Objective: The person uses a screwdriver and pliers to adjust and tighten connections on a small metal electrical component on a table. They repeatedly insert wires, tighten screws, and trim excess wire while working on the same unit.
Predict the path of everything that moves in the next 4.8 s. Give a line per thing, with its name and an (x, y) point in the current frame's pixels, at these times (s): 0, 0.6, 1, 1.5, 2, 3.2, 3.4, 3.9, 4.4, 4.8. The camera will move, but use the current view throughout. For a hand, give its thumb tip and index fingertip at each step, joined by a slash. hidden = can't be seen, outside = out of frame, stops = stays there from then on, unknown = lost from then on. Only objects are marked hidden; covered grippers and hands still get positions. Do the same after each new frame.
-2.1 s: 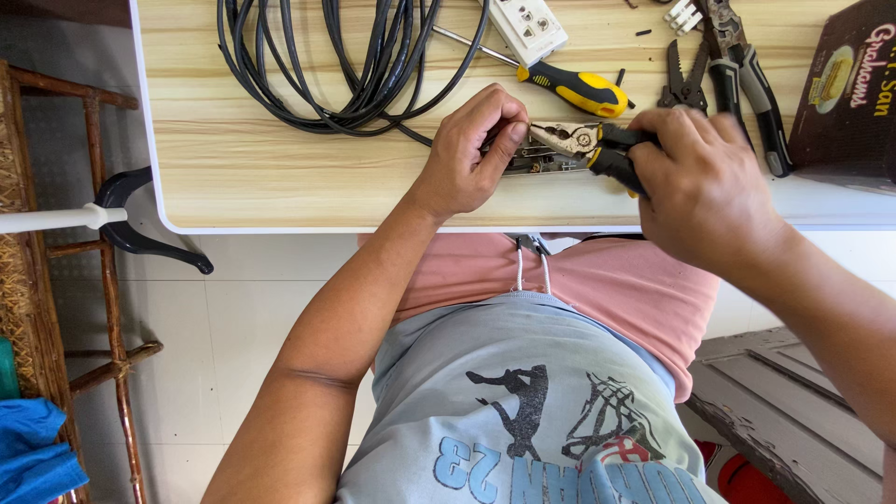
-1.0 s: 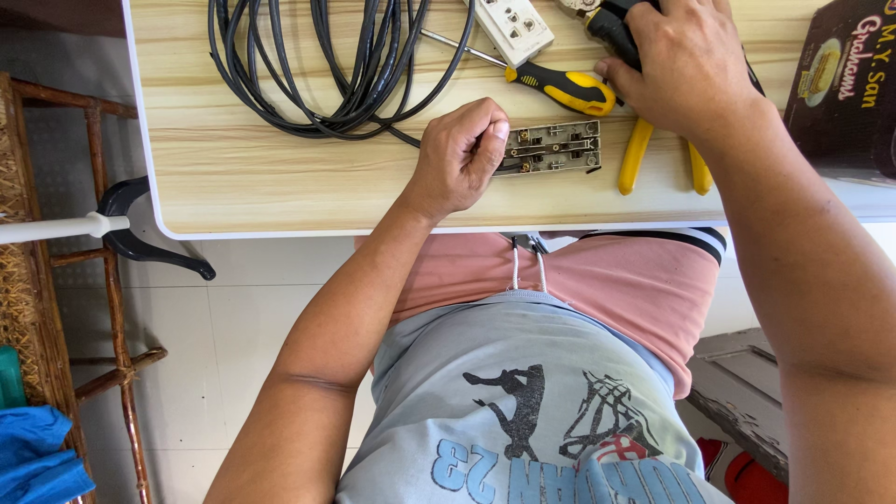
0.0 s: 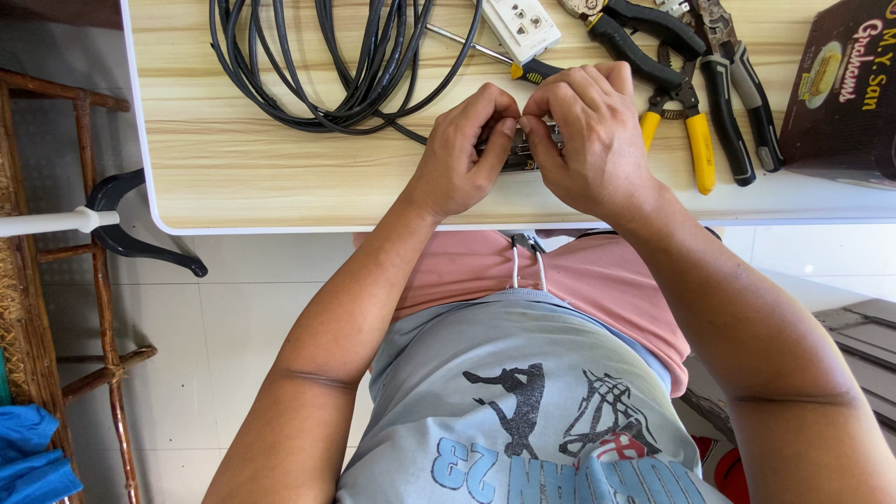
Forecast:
rectangular metal socket base: (529, 146) (539, 138) (539, 138) (557, 139) (521, 141) (531, 143) (533, 143) (529, 144) stops
left hand: (509, 123)/(506, 122) (508, 138)/(530, 115) (514, 138)/(525, 119) (508, 123)/(508, 115) (508, 121)/(504, 105) (526, 155)/(527, 131) (527, 156)/(526, 130) (521, 155)/(525, 125) (519, 156)/(521, 125) (512, 157)/(525, 125)
right hand: (534, 120)/(541, 119) (568, 114)/(557, 115) (567, 111)/(557, 115) (586, 133)/(593, 130) (534, 126)/(545, 125) (552, 137)/(550, 131) (556, 132)/(549, 128) (552, 134)/(545, 127) (552, 132)/(540, 125) (545, 125)/(544, 119)

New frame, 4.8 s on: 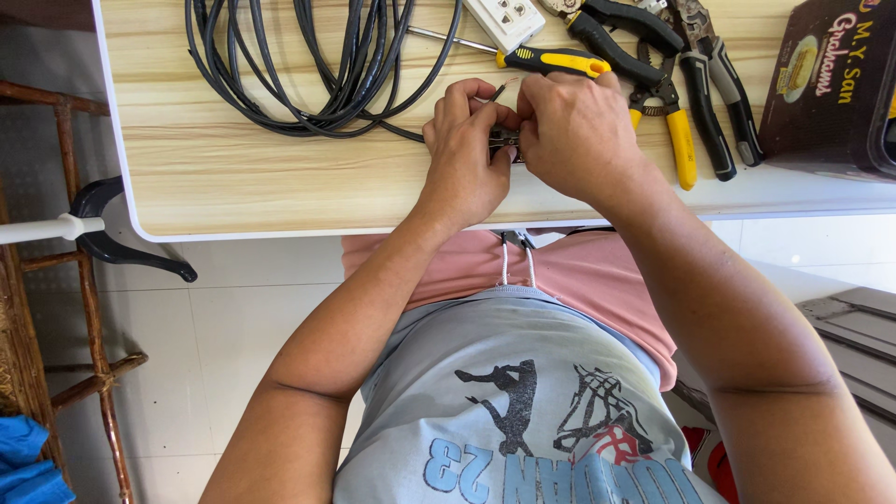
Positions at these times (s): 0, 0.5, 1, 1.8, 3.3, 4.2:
left hand: (502, 156)/(514, 123) (501, 155)/(509, 113) (495, 130)/(504, 88) (498, 141)/(513, 111) (534, 160)/(521, 128) (503, 139)/(515, 119)
right hand: (534, 123)/(533, 118) (525, 132)/(532, 99) (531, 123)/(546, 98) (536, 123)/(562, 121) (537, 113)/(527, 106) (537, 108)/(561, 88)

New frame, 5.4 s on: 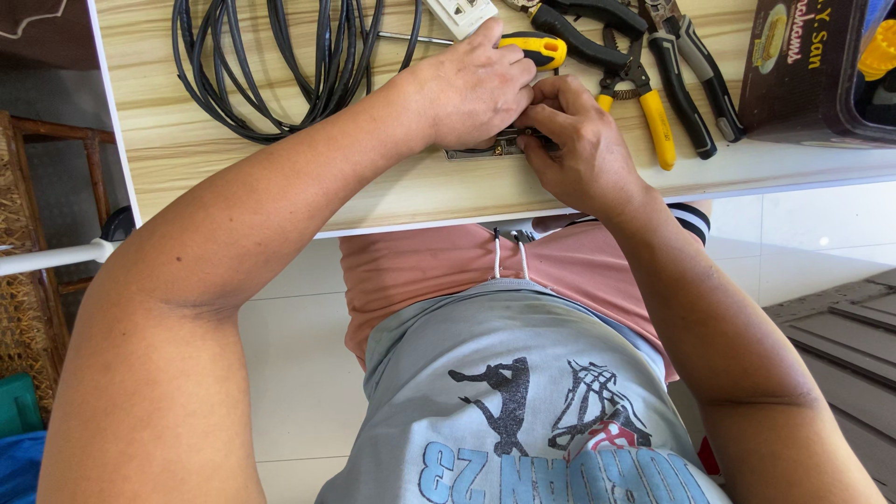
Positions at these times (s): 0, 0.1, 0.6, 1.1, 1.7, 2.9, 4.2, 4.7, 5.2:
left hand: (505, 111)/(503, 101) (502, 111)/(502, 101) (491, 120)/(490, 106) (476, 116)/(488, 109) (476, 111)/(476, 106) (506, 178)/(486, 115) (501, 160)/(492, 116) stops
right hand: (523, 141)/(516, 122) (526, 141)/(513, 120) (528, 138)/(501, 123) (530, 140)/(492, 124) (527, 138)/(493, 122) (530, 140)/(495, 119) (529, 139)/(515, 115) (523, 138)/(504, 122) (525, 141)/(510, 116)

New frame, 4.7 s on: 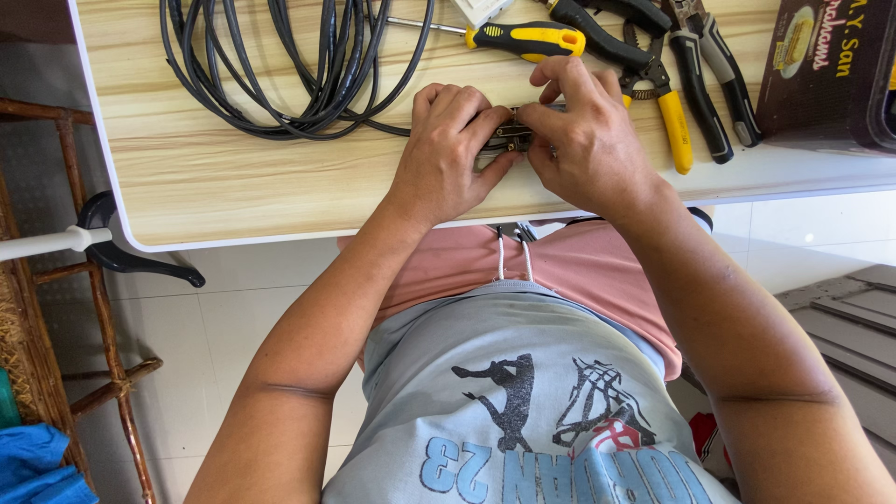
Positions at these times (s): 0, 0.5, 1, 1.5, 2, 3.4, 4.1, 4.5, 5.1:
yellow and black screwdriver: (496, 38) (496, 38) (496, 38) (496, 38) (496, 38) (601, 28) (632, 54) (607, 61) (629, 114)
right hand: (540, 137)/(521, 120) (541, 139)/(527, 114) (539, 135)/(520, 117) (667, 63)/(665, 43) (554, 73)/(550, 22) (584, 51)/(602, 16) (541, 100)/(534, 94) (533, 107)/(526, 103) (525, 124)/(540, 120)

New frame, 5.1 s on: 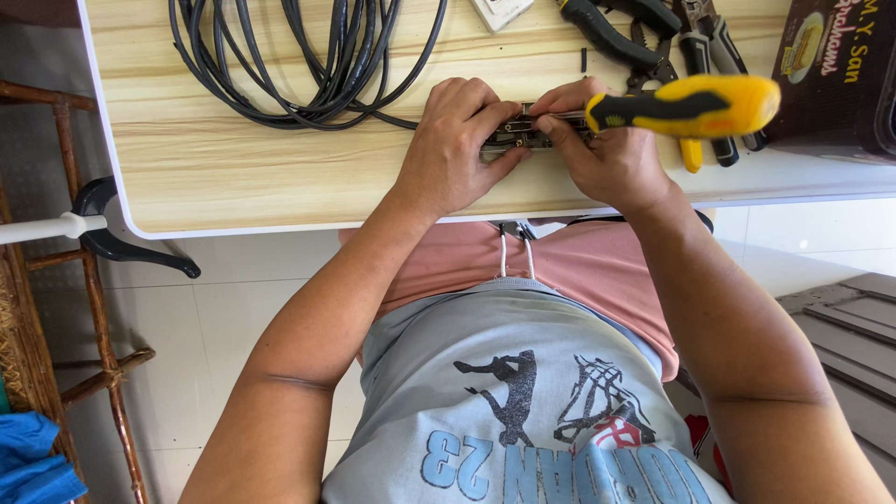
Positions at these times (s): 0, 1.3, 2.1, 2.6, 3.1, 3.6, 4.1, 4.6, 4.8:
yellow and black screwdriver: (647, 112) (651, 103) (634, 156) (640, 135) (639, 135) (641, 138) (656, 77) (580, 38) (574, 40)
left hand: (525, 158)/(516, 113) (513, 156)/(511, 119) (514, 158)/(514, 118) (508, 156)/(512, 116) (508, 154)/(513, 112) (511, 159)/(510, 128) (506, 158)/(504, 134) stops
right hand: (540, 119)/(556, 115) (546, 118)/(555, 108) (537, 130)/(558, 131) (542, 121)/(555, 118) (537, 122)/(556, 119) (540, 124)/(559, 120) (543, 101)/(558, 95) (527, 93)/(538, 93) (524, 99)/(534, 89)

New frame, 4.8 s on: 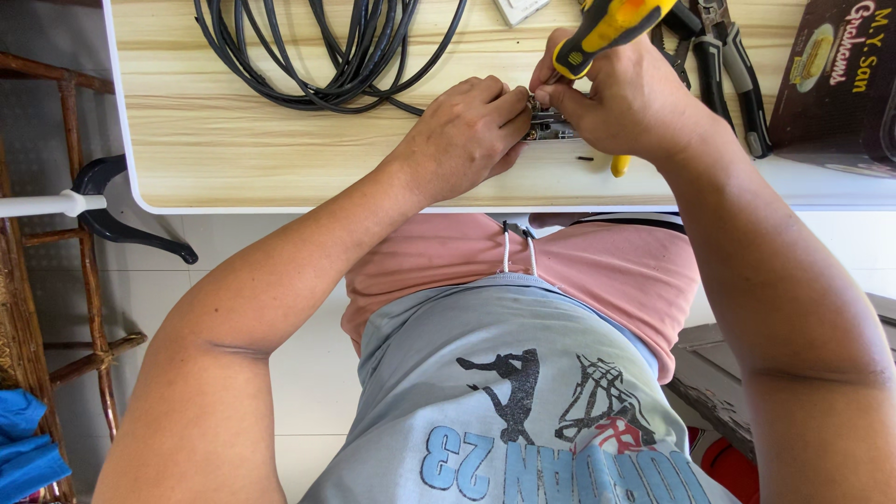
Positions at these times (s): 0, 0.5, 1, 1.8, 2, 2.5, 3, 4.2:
yellow and black screwdriver: (592, 36) (588, 33) (614, 22) (624, 191) (623, 196) (645, 171) (766, 123) (704, 172)
rectangular metal socket base: (543, 120) (541, 119) (544, 119) (540, 117) (541, 120) (543, 121) (552, 121) (558, 90)
coiled black cable: (326, 55) (326, 53) (327, 51) (325, 53) (326, 54) (323, 54) (322, 51) (342, 63)
left hand: (517, 148)/(521, 124) (518, 147)/(522, 121) (517, 147)/(517, 128) (520, 148)/(525, 115) (515, 151)/(525, 116) (511, 154)/(526, 114) (512, 159)/(523, 113) (552, 127)/outside
right hand: (539, 94)/(550, 84) (531, 84)/(546, 79) (546, 80)/(554, 78) (559, 144)/(551, 131) (561, 148)/(551, 135) (552, 133)/(552, 121) (631, 95)/(634, 89) (628, 99)/(628, 100)

